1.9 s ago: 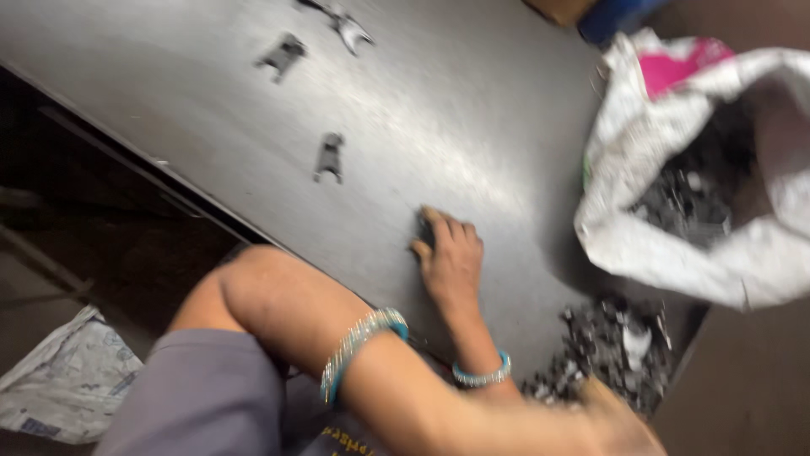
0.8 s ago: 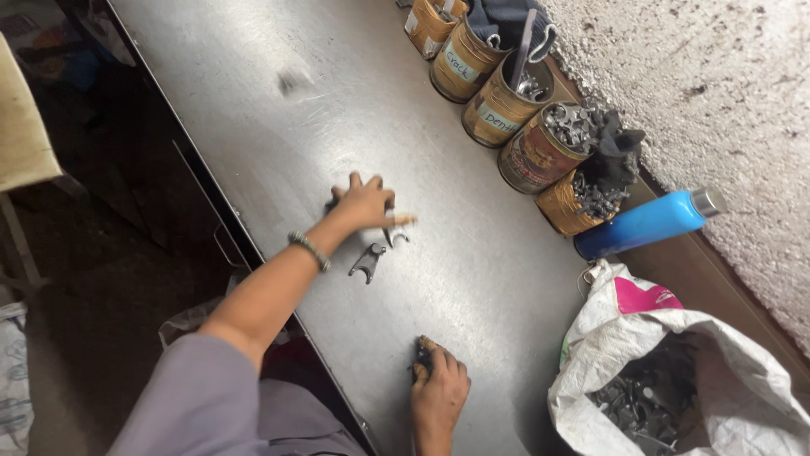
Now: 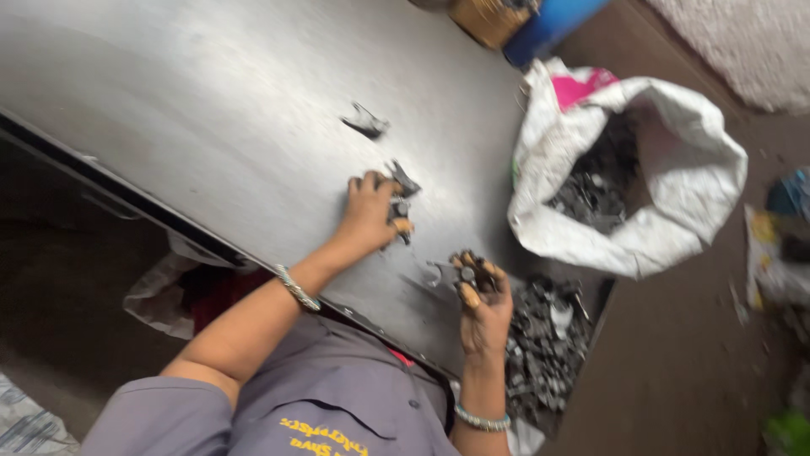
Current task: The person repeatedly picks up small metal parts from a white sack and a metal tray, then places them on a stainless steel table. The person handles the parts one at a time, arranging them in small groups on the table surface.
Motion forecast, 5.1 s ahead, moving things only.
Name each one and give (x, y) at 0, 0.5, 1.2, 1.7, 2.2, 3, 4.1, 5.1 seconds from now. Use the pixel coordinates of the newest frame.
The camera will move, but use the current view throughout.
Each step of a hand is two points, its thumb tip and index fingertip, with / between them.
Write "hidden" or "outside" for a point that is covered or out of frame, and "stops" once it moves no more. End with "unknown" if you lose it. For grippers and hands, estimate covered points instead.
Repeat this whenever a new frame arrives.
grey metal shift fork: (458, 274) (444, 274) (521, 225) hidden hidden hidden hidden hidden
grey metal shift fork: (399, 213) (420, 240) stops
grey metal shift fork: (402, 179) (402, 179) (402, 179) (396, 182) (552, 234) hidden (457, 278) (442, 286)
grey metal shift fork: (366, 122) (366, 122) (366, 122) (375, 124) (412, 188) stops
grey metal shift fork: hidden hidden (221, 65) (221, 65) (221, 65) (292, 111) (386, 197) (386, 197)
left hand: (408, 226)/(401, 187) (427, 253)/(432, 253) (399, 205)/(388, 183) (391, 148)/(380, 113) (382, 175)/(371, 150) (335, 119)/(294, 98) (445, 272)/(446, 260) (437, 258)/(437, 258)
right hand: (463, 288)/(483, 267) (458, 290)/(464, 268) (521, 232)/(507, 227) (404, 197)/(406, 181) (540, 227)/(548, 212) (566, 177)/(607, 144) (453, 292)/(479, 297) (444, 303)/(461, 299)

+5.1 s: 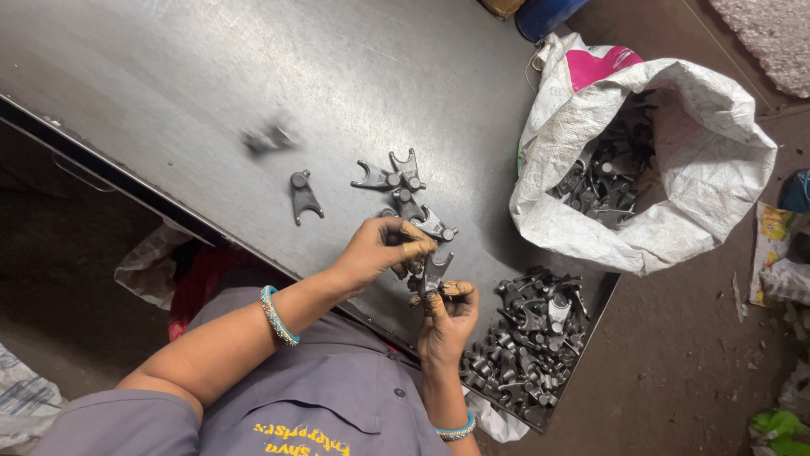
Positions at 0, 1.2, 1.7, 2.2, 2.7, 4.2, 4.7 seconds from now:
grey metal shift fork: (433, 275) (415, 273) (170, 248) hidden hidden hidden hidden
grey metal shift fork: (304, 196) (304, 196) (304, 196) (304, 196) (304, 196) (342, 228) (343, 229)
grey metal shift fork: (268, 137) (268, 137) (268, 137) (268, 137) (268, 137) (350, 194) (358, 196)
grey metal shift fork: (434, 225) (434, 225) (424, 224) (448, 240) (465, 268) (606, 442) hidden
left hand: (426, 247)/(428, 246) (403, 265)/(407, 259) (182, 232)/(163, 229) (146, 260)/(119, 260) (255, 191)/(222, 116) (324, 237)/(346, 166) (326, 238)/(348, 167)
right hand: (433, 293)/(452, 289) (407, 299)/(430, 292) (440, 242)/(451, 217) (444, 249)/(469, 240) (446, 283)/(483, 275) (593, 435)/(601, 443) (589, 439)/(589, 451)

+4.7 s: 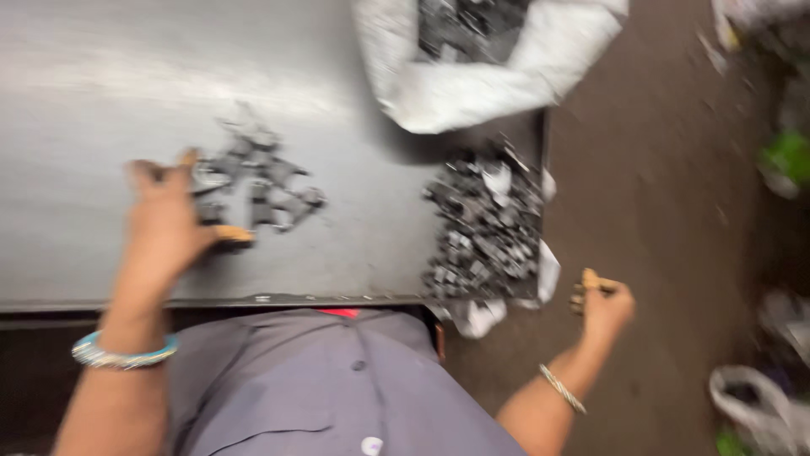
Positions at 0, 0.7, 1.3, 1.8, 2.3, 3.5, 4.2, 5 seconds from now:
grey metal shift fork: (299, 206) (331, 193) (366, 206) hidden hidden hidden hidden hidden
grey metal shift fork: (213, 220) (234, 203) (279, 191) (287, 194) stops
grey metal shift fork: (209, 177) (225, 164) (264, 158) (256, 155) stops
grey metal shift fork: (281, 171) (281, 171) (281, 171) (296, 145) (372, 173) (366, 160) hidden hidden
grey metal shift fork: hidden hidden hidden hidden outside outside (201, 88) (330, 184)
left hand: (224, 234)/(190, 148) (240, 209)/(205, 135) (295, 201)/(255, 140) (275, 214)/(224, 141) (302, 200)/(259, 135) (287, 194)/(283, 183) (304, 233)/(293, 206) (289, 242)/(290, 211)
right hand: (588, 269)/(593, 279) (338, 207)/(350, 176) (391, 189)/(380, 178) (315, 164)/(297, 130) (398, 175)/(400, 145) (391, 150)/(385, 149) outside (367, 199)/(383, 161)

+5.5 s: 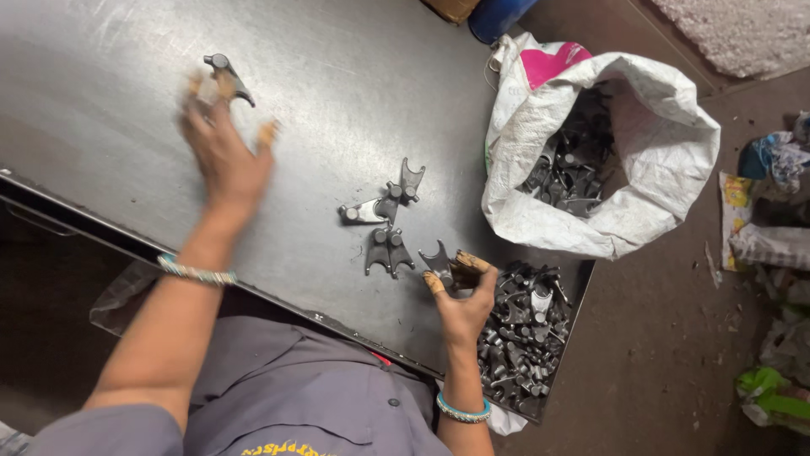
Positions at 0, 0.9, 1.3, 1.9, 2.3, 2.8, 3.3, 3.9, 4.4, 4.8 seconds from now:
grey metal shift fork: (397, 251) (397, 251) (397, 251) (397, 251) (397, 251) (397, 251) (397, 251) (405, 284) (402, 274) (475, 242)
grey metal shift fork: (409, 180) (409, 180) (412, 206) (438, 261) (445, 263) (444, 282) (598, 150) hidden hidden hidden
grey metal shift fork: (362, 212) (362, 212) (362, 212) (362, 212) (372, 240) (396, 235) stops
grey metal shift fork: (440, 262) (570, 197) hidden hidden hidden hidden hidden hidden hidden hidden
grey metal shift fork: (229, 79) (317, 154) (359, 154) (387, 194) (413, 211) stops
grey metal shift fork: hidden (354, 80) (357, 76) (363, 144) (369, 208) (384, 205) stops
left hand: (278, 126)/(229, 75) (347, 168)/(328, 119) (366, 142)/(353, 33) (388, 178)/(384, 114) (371, 230)/(364, 176) (346, 249)/(332, 193) (346, 257)/(344, 194) (378, 251)/(381, 218) (384, 263)/(387, 259) (361, 228)/(348, 202)
right hand: (429, 275)/(462, 262) (490, 241)/(491, 205) (400, 217)/(415, 201) (448, 267)/(463, 257) (466, 275)/(454, 266) (469, 290)/(462, 286) (433, 270)/(441, 242) (414, 297)/(429, 277) (431, 283)/(416, 276) (467, 260)/(466, 242)

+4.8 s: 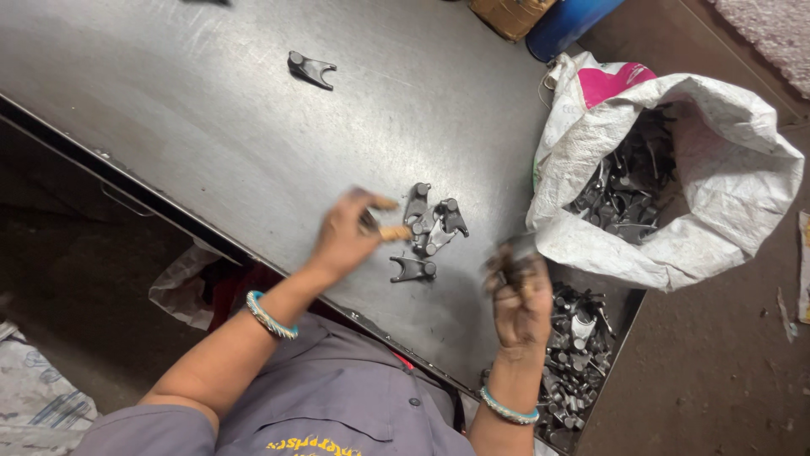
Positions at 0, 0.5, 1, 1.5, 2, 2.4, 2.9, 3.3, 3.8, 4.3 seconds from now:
grey metal shift fork: (414, 269) (413, 281) (456, 277) (587, 213) hidden hidden hidden hidden hidden hidden
grey metal shift fork: (438, 237) (438, 237) (438, 237) (438, 237) (435, 260) (453, 287) (471, 284) (637, 195) hidden hidden
grey metal shift fork: (311, 70) (307, 64) (348, 124) (395, 200) (399, 211) (422, 233) (441, 233) stops
grey metal shift fork: hidden (297, 41) (334, 102) (386, 179) (394, 189) (411, 210) (401, 217) (401, 217) (401, 217) hidden
grey metal shift fork: hidden hidden hidden (268, 94) (268, 94) (268, 94) (268, 94) (267, 84) (303, 88) (415, 191)
grey metal shift fork: hidden hidden hidden hidden hidden (439, 239) (439, 239) (439, 239) (440, 246) (487, 268)
left hand: (401, 234)/(391, 207) (328, 101)/outside (355, 146)/(343, 86) (384, 223)/(394, 162) (386, 227)/(400, 171) (409, 251)/(414, 188) (333, 168)/(297, 117) (311, 119)/(240, 17) (314, 135)/(309, 50) (414, 231)/(416, 172)
right hand: (505, 276)/(506, 258) (412, 293)/(420, 273) (465, 289)/(465, 278) (542, 252)/(532, 236) (421, 276)/(444, 265) (443, 300)/(477, 287) (477, 301)/(469, 279) (528, 241)/(526, 222) (429, 264)/(453, 259) (501, 288)/(496, 276)

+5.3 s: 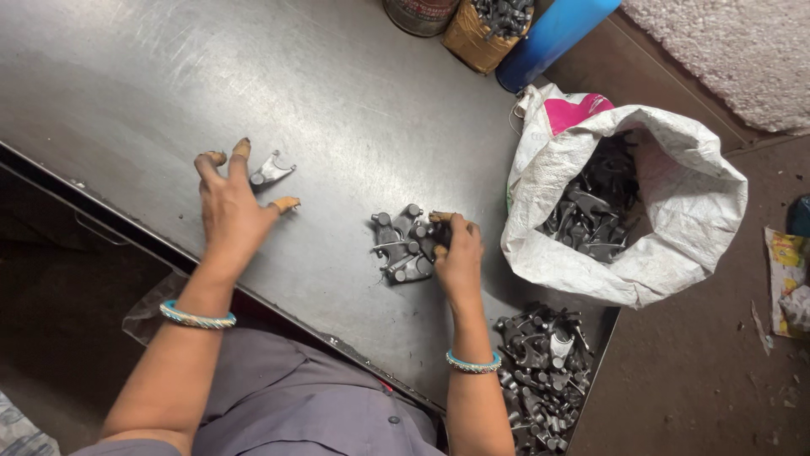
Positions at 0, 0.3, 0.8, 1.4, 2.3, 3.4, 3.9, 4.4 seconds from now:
grey metal shift fork: (437, 234) (453, 266) (447, 287) (421, 287) hidden hidden hidden hidden
grey metal shift fork: (271, 171) (313, 198) (365, 212) stops
grey metal shift fork: hidden hidden (425, 245) (425, 245) (424, 247) (465, 295) (467, 294) (472, 287)
left hand: (299, 203)/(250, 145) (339, 214)/(312, 175) (411, 284)/(412, 261) (401, 277)/(409, 279) (370, 243)/(376, 245) (375, 263)/(377, 260) (365, 307)/(366, 285) (364, 309)/(365, 285)
right hand: (438, 249)/(443, 221) (460, 278)/(483, 257) (458, 303)/(476, 270) (446, 303)/(437, 301) (420, 257)/(426, 235) (457, 308)/(487, 292) (477, 305)/(476, 286) (480, 296)/(485, 275)

